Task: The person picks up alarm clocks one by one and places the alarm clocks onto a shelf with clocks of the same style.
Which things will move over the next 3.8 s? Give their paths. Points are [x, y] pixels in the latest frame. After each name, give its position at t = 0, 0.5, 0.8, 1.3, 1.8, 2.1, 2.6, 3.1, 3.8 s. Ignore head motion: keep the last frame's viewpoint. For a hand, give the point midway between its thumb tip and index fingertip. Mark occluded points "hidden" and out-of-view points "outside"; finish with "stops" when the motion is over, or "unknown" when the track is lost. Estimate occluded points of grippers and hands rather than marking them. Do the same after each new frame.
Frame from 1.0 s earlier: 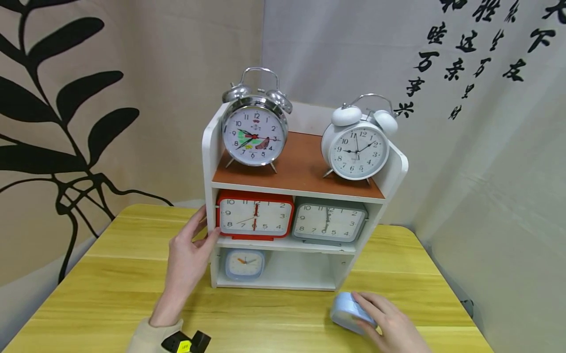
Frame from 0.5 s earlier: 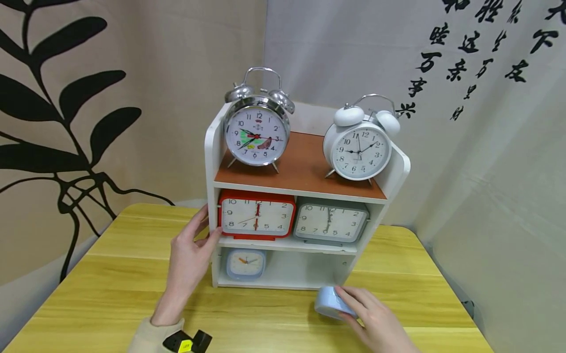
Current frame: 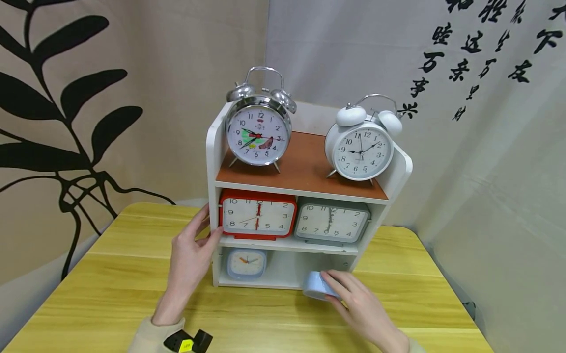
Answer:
small light blue alarm clock: [320, 285] [312, 273] [311, 270] stops
right hand: [316, 284] [308, 272] [308, 272] [308, 269] [310, 266] [310, 263] [311, 260] [311, 259] [307, 268]

